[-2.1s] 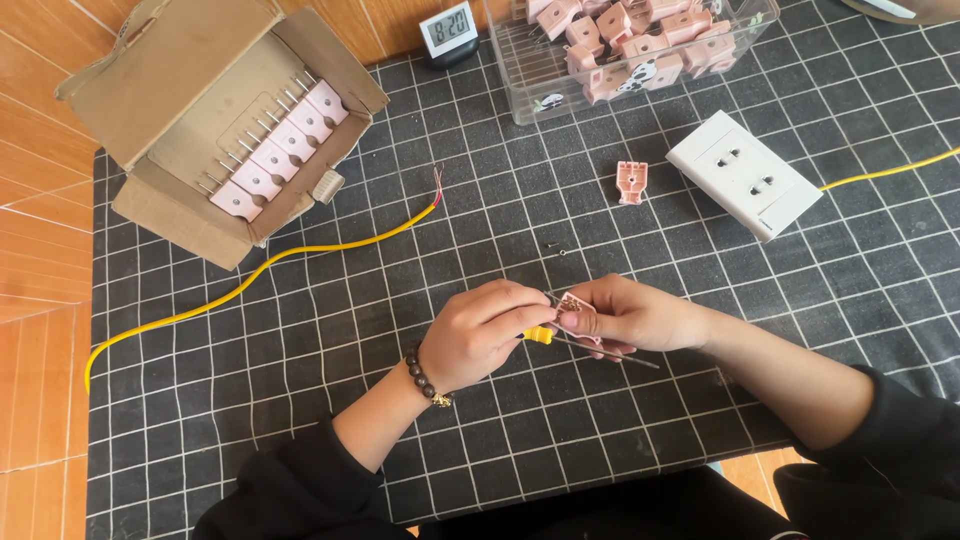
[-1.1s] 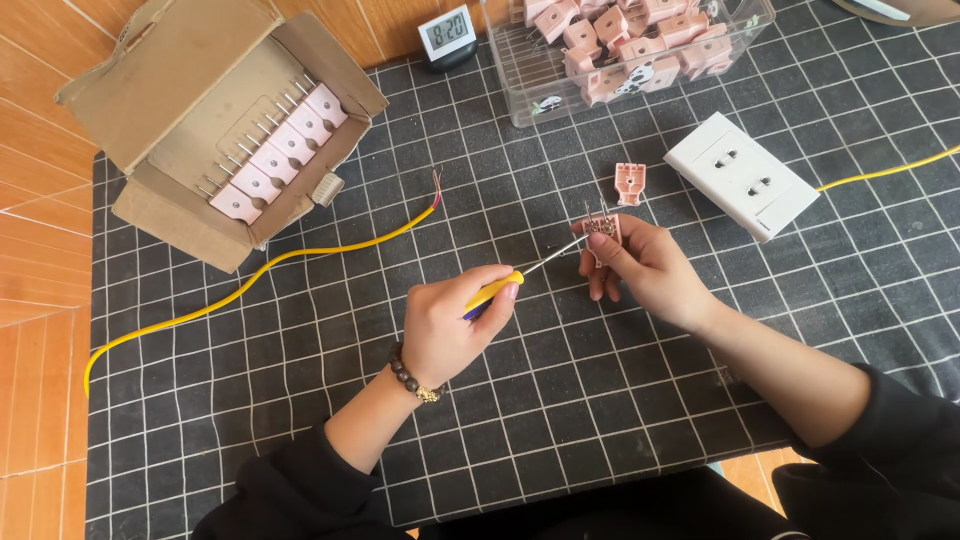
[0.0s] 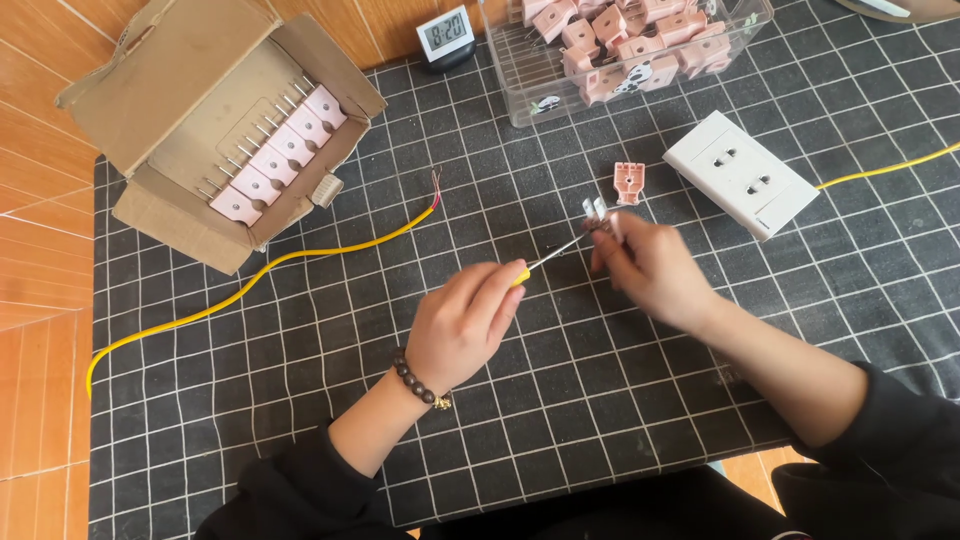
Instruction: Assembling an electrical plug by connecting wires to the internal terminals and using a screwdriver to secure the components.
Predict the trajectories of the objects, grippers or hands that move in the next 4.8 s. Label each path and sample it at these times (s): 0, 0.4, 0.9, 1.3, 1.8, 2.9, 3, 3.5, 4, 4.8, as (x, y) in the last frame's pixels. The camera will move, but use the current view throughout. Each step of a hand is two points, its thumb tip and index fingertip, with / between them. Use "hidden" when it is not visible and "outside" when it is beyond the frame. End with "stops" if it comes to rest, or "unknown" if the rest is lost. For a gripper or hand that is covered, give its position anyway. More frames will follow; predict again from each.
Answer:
yellow-handled screwdriver: (526, 273) (510, 257) (472, 246) stops
pink plug body with metal prongs: (603, 226) (653, 170) (646, 184) (617, 225) (594, 248) (579, 267) (581, 262) (564, 279) (562, 291) (567, 253)
pink plug cover: (629, 181) (629, 181) (607, 195) (510, 372) (543, 315) (529, 277) (528, 274) (545, 284) (550, 293) (570, 257)
left hand: (519, 289)/(524, 269) (497, 265)/(505, 251) (462, 261)/(464, 235) (539, 314)/(532, 276) (526, 323)/(543, 309) (543, 299)/(536, 267) (539, 296)/(534, 268) (550, 309)/(550, 281) (555, 315)/(561, 290) (526, 288)/(532, 260)
right hand: (600, 240)/(601, 263) (648, 168)/(630, 165) (641, 180)/(610, 179) (617, 215)/(582, 226) (592, 240)/(563, 253) (572, 264)/(546, 276) (575, 259)/(554, 269) (574, 270)/(535, 271) (570, 277)/(529, 274) (560, 271)/(551, 235)

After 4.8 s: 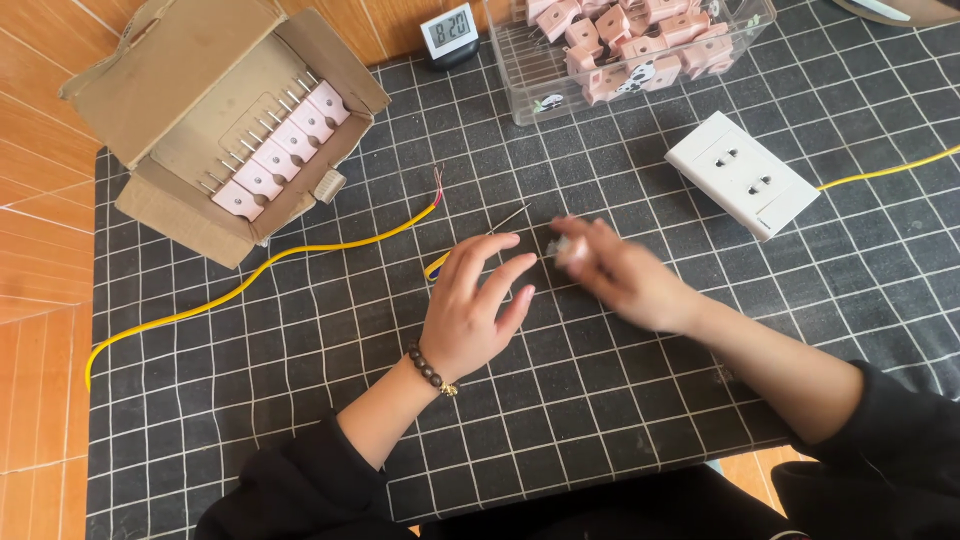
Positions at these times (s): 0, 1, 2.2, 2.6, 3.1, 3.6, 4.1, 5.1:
yellow-handled screwdriver: (486, 235) (486, 235) (486, 235) (486, 235) (486, 235) (486, 235) (486, 235) (528, 257)
pink plug body with metal prongs: (570, 251) (580, 261) (551, 287) (521, 262) (535, 274) (557, 303) (552, 296) (607, 200)
pink plug cover: (573, 253) (576, 265) (547, 292) (518, 265) (530, 278) (551, 306) (547, 299) (606, 205)
left hand: (529, 284)/(536, 257) (522, 306)/(534, 299) (547, 303)/(531, 238) (516, 277)/(482, 220) (528, 288)/(500, 227) (551, 313)/(539, 244) (548, 306)/(531, 238) (510, 279)/(507, 248)
right hand: (563, 268)/(555, 233) (569, 264)/(558, 266) (551, 319)/(532, 289) (559, 294)/(548, 273) (554, 288)/(559, 285) (558, 292)/(555, 307) (553, 323)/(545, 300) (596, 227)/(600, 209)

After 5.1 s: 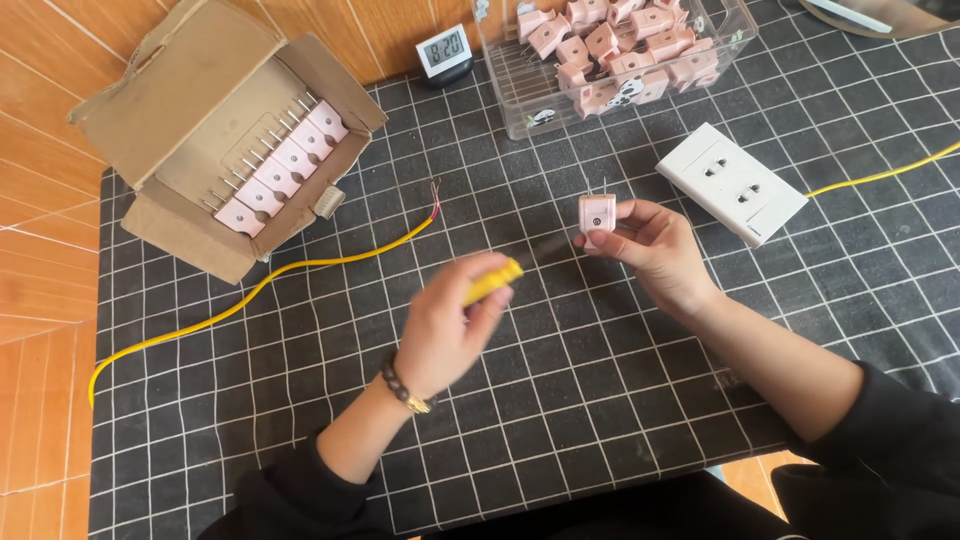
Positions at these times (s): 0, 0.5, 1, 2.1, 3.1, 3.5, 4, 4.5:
pink plug body with metal prongs: (598, 212) (598, 213) (597, 218) (586, 227) stops
pink plug cover: (597, 216) (597, 218) (592, 223) (581, 231) stops
left hand: (505, 289)/(501, 260) (511, 299)/(516, 277) (503, 292)/(510, 276) (504, 288)/(502, 268) (515, 289)/(513, 263) (505, 284)/(502, 259) (500, 282)/(499, 260) (525, 302)/(530, 282)
right hand: (588, 238)/(593, 220) (590, 241)/(595, 223) (583, 249)/(593, 223) (577, 256)/(591, 235) stops

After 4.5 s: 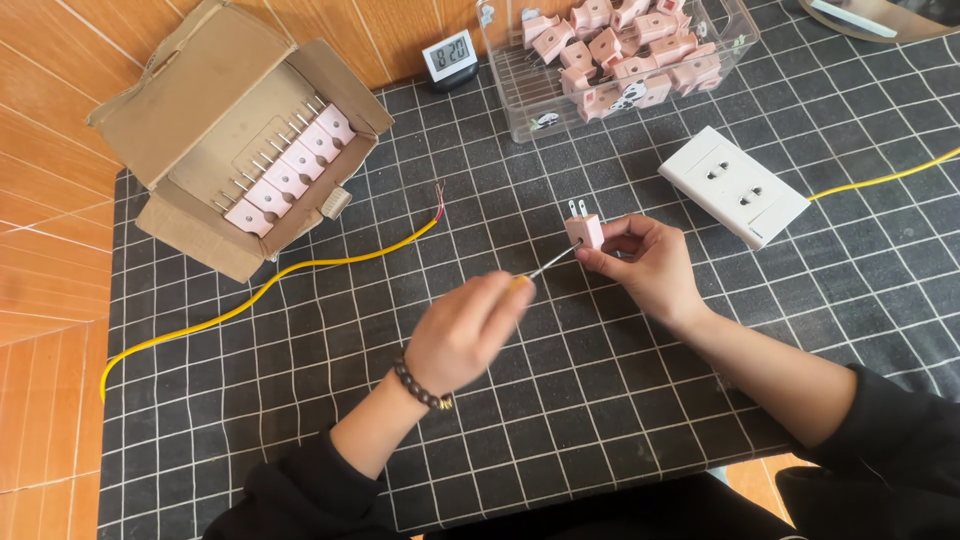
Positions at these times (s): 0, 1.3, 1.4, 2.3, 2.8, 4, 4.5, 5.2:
pink plug body with metal prongs: (586, 229) (599, 219) (608, 210) (607, 219) (597, 219) (580, 249) (588, 240) (578, 241)
pink plug cover: (582, 234) (596, 223) (607, 215) (605, 223) (594, 223) (576, 254) (584, 245) (573, 245)
left hand: (528, 304)/(532, 284) (519, 297)/(518, 269) (514, 298)/(513, 274) (530, 313)/(535, 294) (526, 311)/(533, 293) (517, 304)/(529, 314) (533, 299)/(538, 298) (523, 299)/(518, 280)
right hand: (578, 259)/(593, 239) (587, 247)/(598, 228) (595, 233)/(599, 218) (595, 246)/(607, 227) (595, 249)/(604, 225) (579, 275)/(590, 246) (589, 267)/(598, 233) (579, 272)/(591, 244)

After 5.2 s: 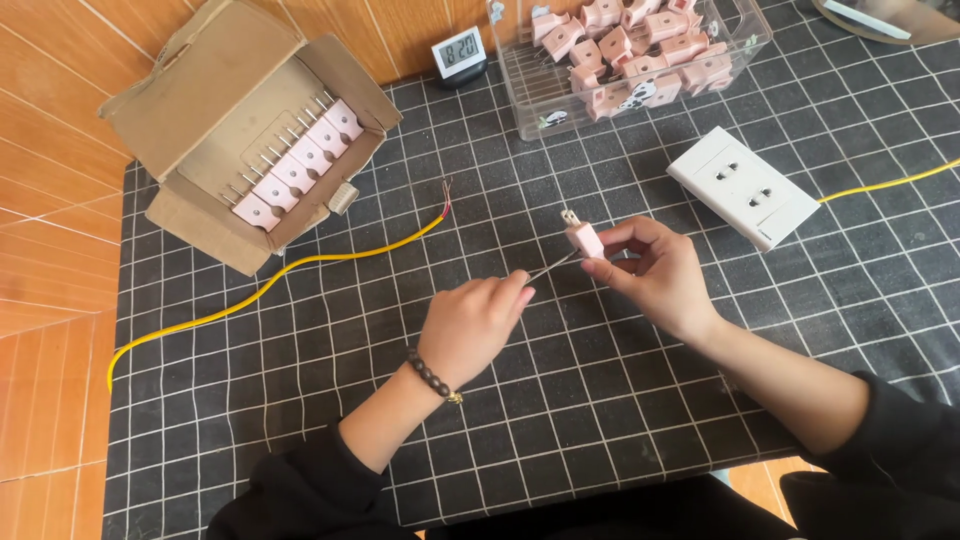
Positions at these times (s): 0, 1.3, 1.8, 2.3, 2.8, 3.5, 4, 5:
yellow-handled screwdriver: (528, 280) (536, 291) (543, 313) (536, 304) (536, 301) (526, 301) (518, 283) (527, 276)
pink plug body with metal prongs: (585, 239) (587, 245) (611, 252) (597, 243) (589, 255) (591, 241) (595, 233) (598, 229)
pink plug cover: (581, 243) (582, 250) (607, 257) (593, 248) (586, 260) (587, 246) (591, 237) (594, 234)
left hand: (529, 296)/(525, 277) (527, 307)/(536, 281) (541, 311)/(572, 323) (548, 314)/(557, 304) (535, 316)/(539, 292) (516, 281)/(532, 283) (498, 273)/(502, 276) (514, 288)/(512, 270)
right hand: (586, 269)/(598, 242) (588, 270)/(603, 250) (603, 280)/(625, 250) (592, 270)/(611, 246) (585, 276)/(598, 254) (592, 266)/(606, 244) (587, 256)/(598, 241) (592, 252)/(605, 238)

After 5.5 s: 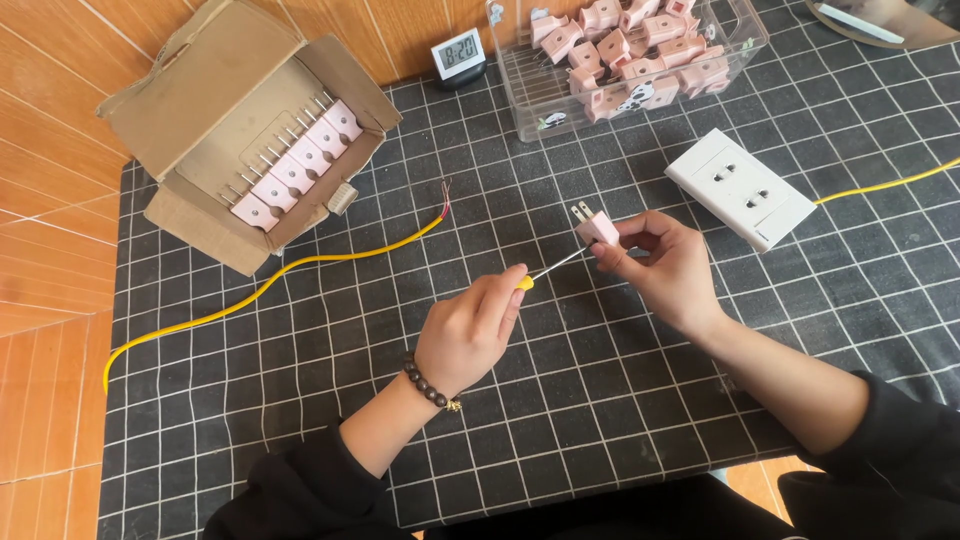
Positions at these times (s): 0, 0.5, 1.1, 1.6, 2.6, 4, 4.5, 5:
pink plug body with metal prongs: (598, 229) (598, 230) (602, 227) (599, 231) (563, 302) (316, 78) (304, 71) (316, 65)
pink plug cover: (594, 234) (594, 234) (597, 231) (595, 236) (560, 307) (316, 78) (304, 71) (316, 65)
left hand: (517, 294)/(524, 274) (515, 294)/(524, 276) (527, 296)/(545, 293) (518, 283)/(533, 282) (553, 316)/(552, 291) (307, 88)/(311, 88) (315, 115)/(316, 107) (434, 85)/(442, 77)
right hand: (592, 252)/(604, 238) (591, 254)/(603, 238) (596, 248)/(608, 237) (591, 253)/(602, 239) (557, 323)/(552, 293) (566, 315)/(558, 308) stops

